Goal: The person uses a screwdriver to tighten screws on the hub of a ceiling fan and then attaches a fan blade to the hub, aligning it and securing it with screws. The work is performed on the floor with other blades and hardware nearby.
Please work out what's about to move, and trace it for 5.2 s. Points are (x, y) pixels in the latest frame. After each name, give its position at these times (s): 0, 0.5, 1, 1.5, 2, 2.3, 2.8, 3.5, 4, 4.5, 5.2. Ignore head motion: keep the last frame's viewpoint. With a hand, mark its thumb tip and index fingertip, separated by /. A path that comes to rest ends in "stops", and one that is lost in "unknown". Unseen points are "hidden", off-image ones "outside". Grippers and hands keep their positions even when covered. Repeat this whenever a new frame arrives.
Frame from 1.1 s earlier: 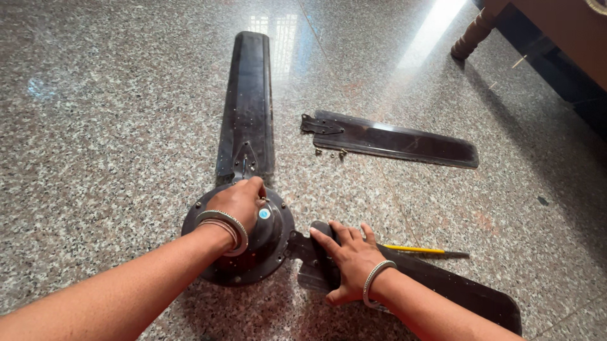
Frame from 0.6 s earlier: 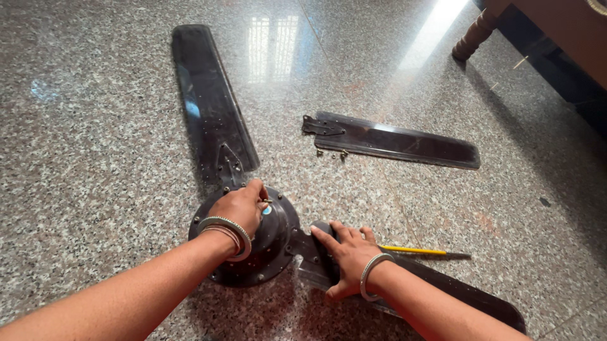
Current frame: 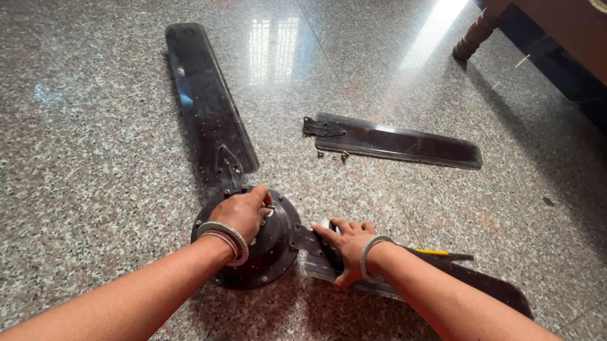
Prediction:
dark fan blade: (415, 278) (413, 278) (413, 279) (418, 279) (417, 277) (418, 280) (414, 291) stops
left hand: (264, 209)/(264, 209) (271, 208)/(267, 201) (270, 207)/(266, 202) (271, 207)/(266, 203) (271, 211)/(267, 207) (273, 211)/(269, 206) (275, 212)/(269, 208) (277, 219)/(266, 204) (277, 277)/(287, 230) (259, 272)/(281, 247) (285, 300)/(289, 293)
right hand: (340, 292)/(313, 224) (340, 301)/(311, 231) (338, 309)/(321, 229) (337, 313)/(321, 230) (333, 276)/(310, 238) (330, 298)/(314, 238) (280, 208)/(281, 200) (280, 209)/(278, 208) (303, 226)/(297, 220) (316, 247)/(314, 237) (320, 258)/(315, 252)

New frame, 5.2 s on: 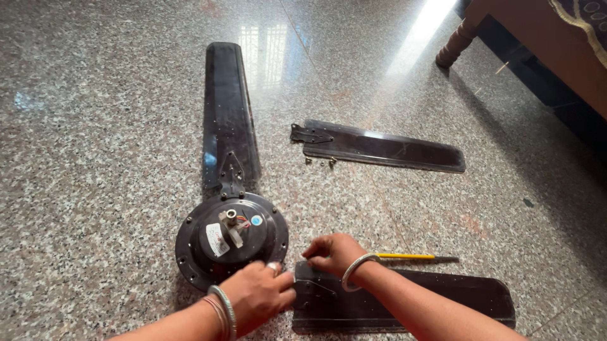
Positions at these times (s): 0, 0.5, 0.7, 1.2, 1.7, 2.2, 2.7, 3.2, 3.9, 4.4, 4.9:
dark fan blade: (398, 301) (394, 295) (396, 293) (393, 276) (391, 271) (402, 279) (408, 282) (404, 281) (392, 273) (395, 277) (395, 279)
small metal screw: hidden hidden hidden hidden hidden hidden hidden hidden (300, 222) (295, 228) (286, 236)
left hand: (276, 306)/(280, 299) (299, 294)/(290, 257) (298, 291)/(293, 258) (288, 249)/(282, 234) (290, 257)/(283, 251) (295, 247)/(285, 246) (295, 245)/(294, 255) (290, 267)/(290, 269) (288, 267)/(291, 264) (292, 261)/(296, 266) (289, 255)/(298, 274)
right hand: (310, 263)/(305, 257) (305, 272)/(302, 266) (305, 270)/(302, 264) (314, 231)/(311, 224) (322, 218)/(319, 212) (319, 216)/(317, 210) (318, 221)/(315, 213) (313, 230)/(310, 222) (301, 229)/(303, 221) (300, 232)/(297, 223) (295, 241)/(288, 232)

